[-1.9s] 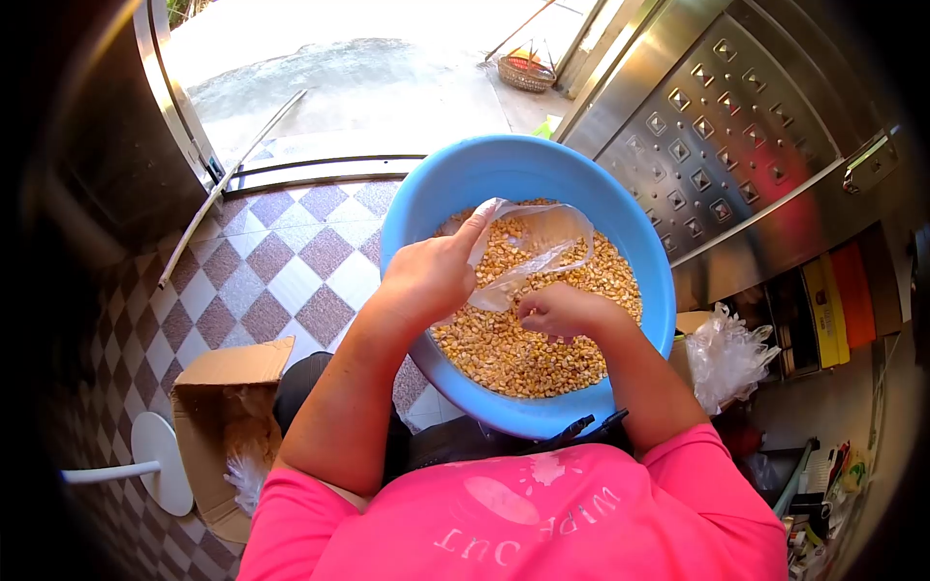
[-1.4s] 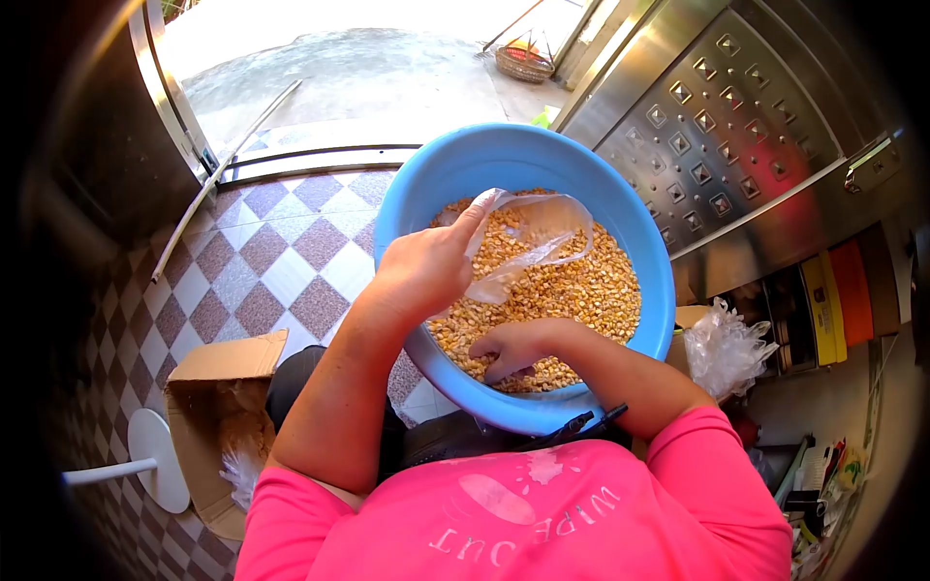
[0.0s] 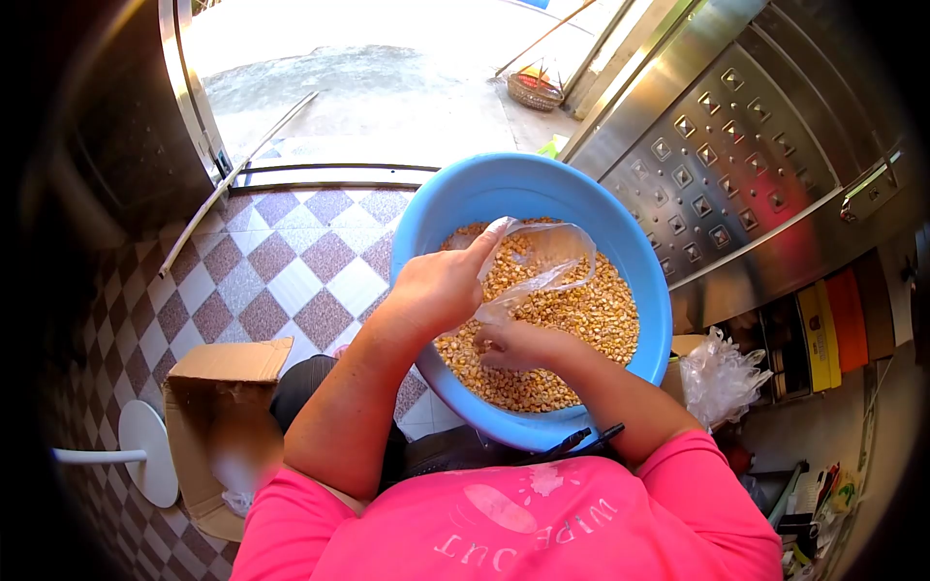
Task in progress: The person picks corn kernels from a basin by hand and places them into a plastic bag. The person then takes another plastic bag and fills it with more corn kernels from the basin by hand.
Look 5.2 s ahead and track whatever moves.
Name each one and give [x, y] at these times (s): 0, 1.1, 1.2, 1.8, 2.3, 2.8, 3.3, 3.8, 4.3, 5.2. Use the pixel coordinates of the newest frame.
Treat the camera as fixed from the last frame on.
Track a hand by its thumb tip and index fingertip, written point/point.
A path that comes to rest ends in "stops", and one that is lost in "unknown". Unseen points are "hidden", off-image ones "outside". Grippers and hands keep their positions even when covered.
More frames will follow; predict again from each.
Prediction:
right hand: [483, 364]/[477, 348] [531, 258]/[513, 248] [534, 256]/[515, 244] [506, 346]/[499, 347] [472, 391]/[467, 369] [506, 308]/[495, 313] [539, 250]/[518, 249] [525, 303]/[504, 296] [475, 386]/[459, 368] [539, 248]/[518, 245]

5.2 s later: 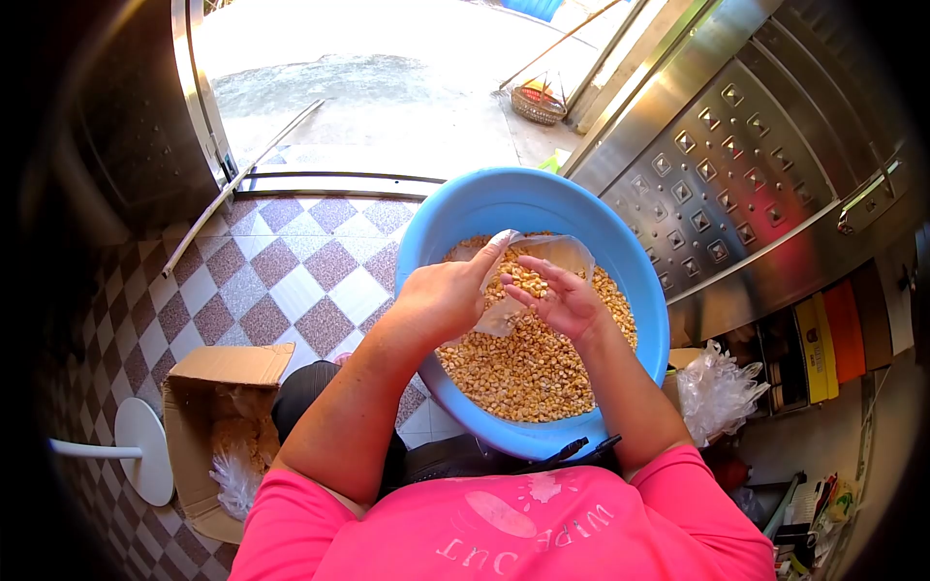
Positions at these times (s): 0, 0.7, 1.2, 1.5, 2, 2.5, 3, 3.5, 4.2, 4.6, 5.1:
right hand: [541, 262]/[519, 258] [505, 362]/[502, 362] [484, 392]/[482, 385] [508, 339]/[498, 343] [525, 278]/[513, 267] [503, 373]/[503, 367] [481, 402]/[476, 394] [526, 278]/[511, 276] [531, 300]/[516, 304] [502, 384]/[508, 374] [499, 388]/[493, 385]

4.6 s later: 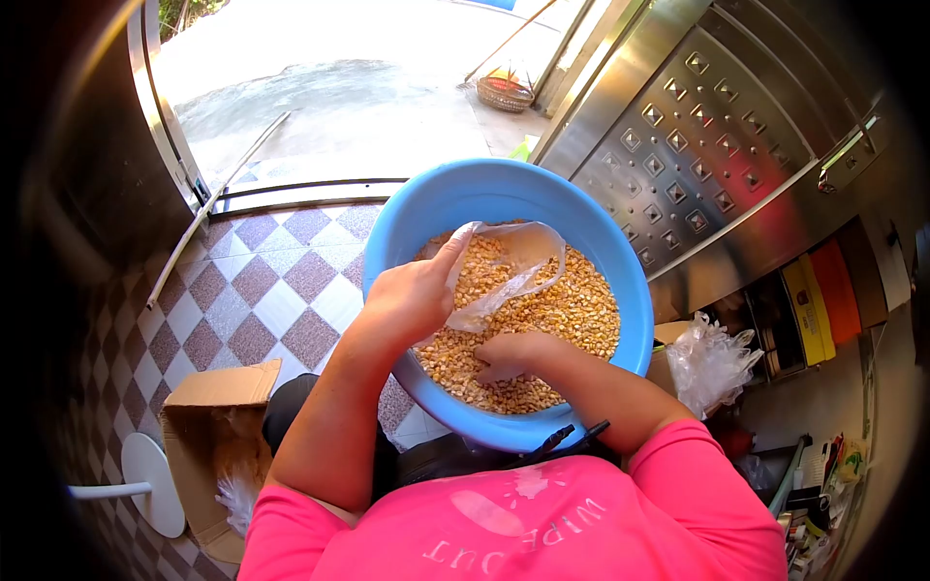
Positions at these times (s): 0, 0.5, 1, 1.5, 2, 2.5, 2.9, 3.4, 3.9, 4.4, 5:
right hand: [485, 378]/[491, 367] [482, 383]/[476, 380] [507, 264]/[486, 260] [514, 271]/[490, 263] [471, 390]/[471, 375] [478, 377]/[469, 373] [496, 276]/[484, 255] [506, 274]/[491, 259] [481, 377]/[486, 372] [482, 378]/[469, 377] [506, 266]/[489, 254]

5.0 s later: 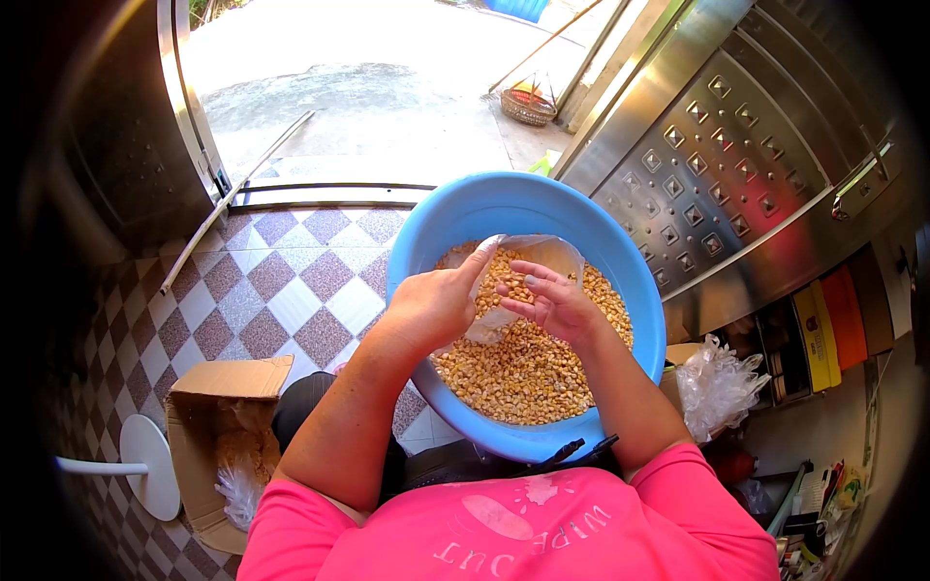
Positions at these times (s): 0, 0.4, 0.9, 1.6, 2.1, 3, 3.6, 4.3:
right hand: [527, 280]/[510, 267] [518, 308]/[497, 294] [484, 407]/[471, 392] [510, 302]/[498, 297] [530, 284]/[515, 269] [495, 399]/[485, 395] [533, 281]/[521, 268] [486, 381]/[469, 364]

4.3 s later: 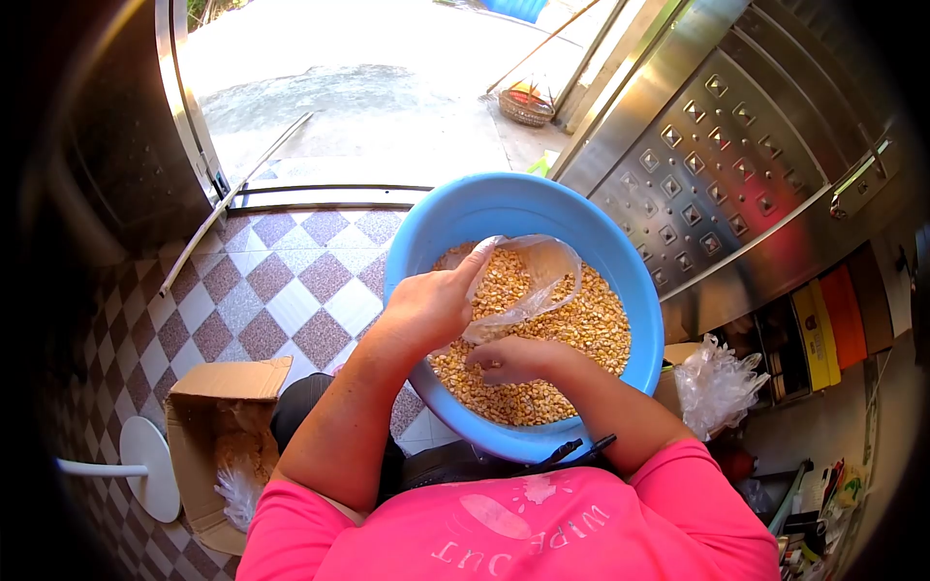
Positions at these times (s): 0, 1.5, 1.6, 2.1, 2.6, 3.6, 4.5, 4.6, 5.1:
clear plastic bag: [516, 282] [515, 277] [515, 281] [515, 282] [515, 277] [508, 286] [513, 257] [513, 261] [509, 278]
left hand: [455, 298]/[483, 243] [455, 302]/[483, 244] [455, 300]/[484, 244] [455, 299]/[486, 242] [455, 301]/[484, 244] [457, 289]/[482, 235] [457, 238]/[454, 172] [456, 238]/[461, 184] [461, 241]/[472, 243]
right hand: [483, 381]/[467, 364] [500, 327]/[481, 313] [481, 365]/[462, 349] [487, 418]/[476, 411] [496, 340]/[487, 335] [555, 266]/[551, 270] [614, 234]/[614, 200] [609, 232]/[606, 199] [598, 239]/[591, 222]

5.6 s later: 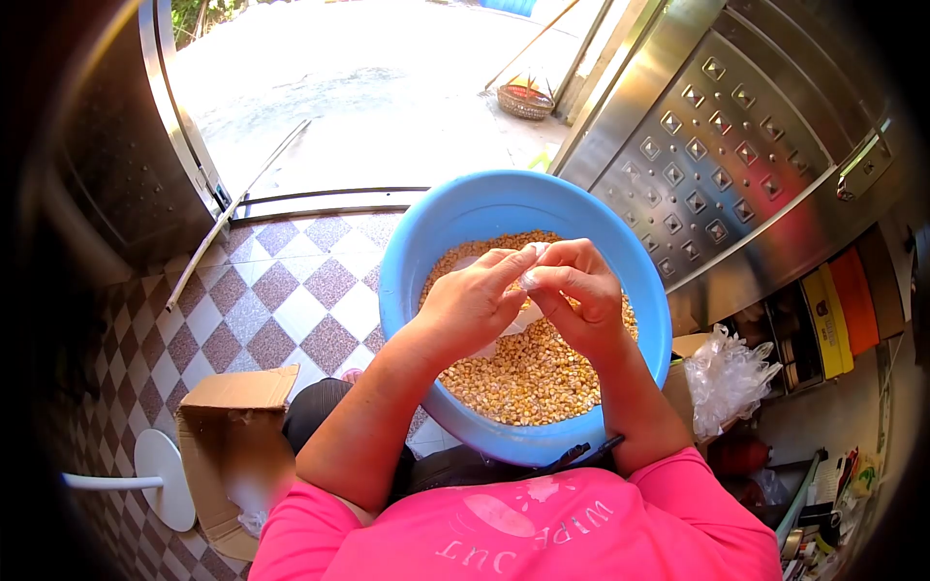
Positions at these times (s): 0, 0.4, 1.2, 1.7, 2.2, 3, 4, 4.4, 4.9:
clear plastic bag: [511, 311] [510, 301] [500, 319] [502, 308] [500, 309] [532, 288] [500, 273] [439, 305] hidden
left hand: [520, 291]/[531, 250] [507, 283]/[501, 235] [503, 289]/[497, 284] [502, 293]/[492, 290] [485, 285]/[491, 288] [486, 292]/[479, 284] [479, 252]/[473, 260] [418, 289]/[385, 231] [388, 389]/[363, 368]
right hand: [532, 285]/[531, 277] [535, 282]/[535, 273] [512, 290]/[505, 278] [524, 289]/[525, 287] [523, 292]/[524, 287] [503, 319]/[503, 321] stops

